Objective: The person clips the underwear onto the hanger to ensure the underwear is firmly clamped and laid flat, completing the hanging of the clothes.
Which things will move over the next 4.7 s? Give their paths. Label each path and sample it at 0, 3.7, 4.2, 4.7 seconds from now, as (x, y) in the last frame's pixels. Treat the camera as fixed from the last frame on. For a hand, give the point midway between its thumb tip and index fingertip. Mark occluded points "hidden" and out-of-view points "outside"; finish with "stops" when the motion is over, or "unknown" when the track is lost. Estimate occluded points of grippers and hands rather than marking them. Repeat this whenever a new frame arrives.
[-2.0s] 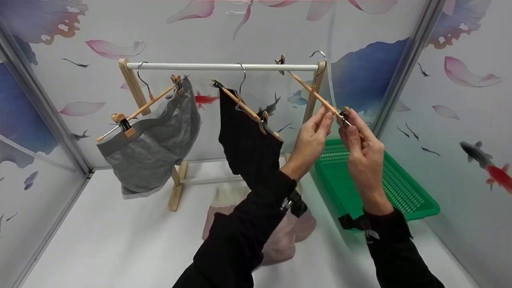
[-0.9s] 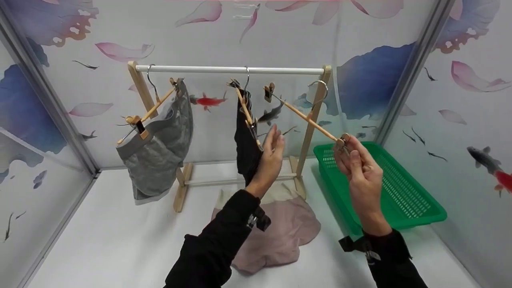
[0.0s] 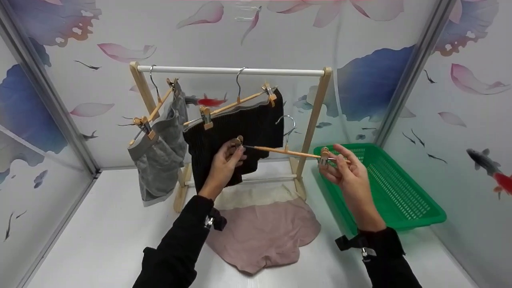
wooden clip hanger: (285, 152) (258, 187) stops
pink underwear: (264, 228) (252, 228) stops
left hand: (245, 145) (225, 197) unknown
right hand: (338, 151) (232, 187) (231, 191) (229, 191)

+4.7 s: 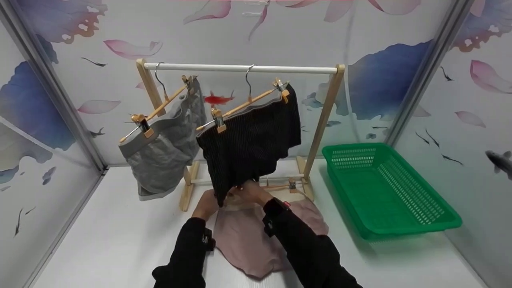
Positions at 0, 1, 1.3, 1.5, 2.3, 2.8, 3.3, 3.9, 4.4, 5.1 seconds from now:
pink underwear: (256, 230) (259, 231) (259, 231) (258, 231) (259, 231) (263, 231) (274, 230) (279, 230) stops
left hand: (226, 198) (232, 200) (234, 198) (233, 197) (232, 195) (234, 191) (272, 189) (293, 187) (297, 188) (292, 177)

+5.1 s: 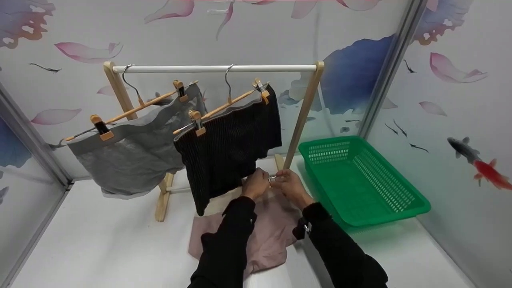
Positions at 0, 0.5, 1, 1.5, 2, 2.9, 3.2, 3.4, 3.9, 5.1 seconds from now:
wooden clip hanger: (242, 185) (243, 185) (243, 185) (241, 184) (242, 185) (241, 188) (240, 189) (238, 191) (252, 190) (252, 191)
left hand: (270, 176) (272, 177) (270, 175) (270, 173) (271, 170) (273, 178) (273, 182) (271, 179) (253, 189) (254, 195)

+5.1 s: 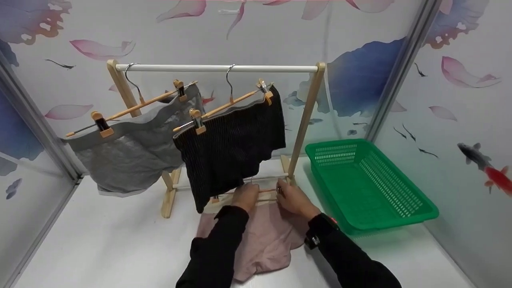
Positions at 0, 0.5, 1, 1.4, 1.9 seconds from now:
wooden clip hanger: (258, 191) (274, 184) (294, 167) (312, 145) hidden
pink underwear: (258, 232) (272, 230) (294, 217) (312, 191) hidden
left hand: (259, 195) (277, 186) (274, 164) (293, 147) unknown
right hand: (281, 189) (296, 186) (319, 175) (333, 157) unknown

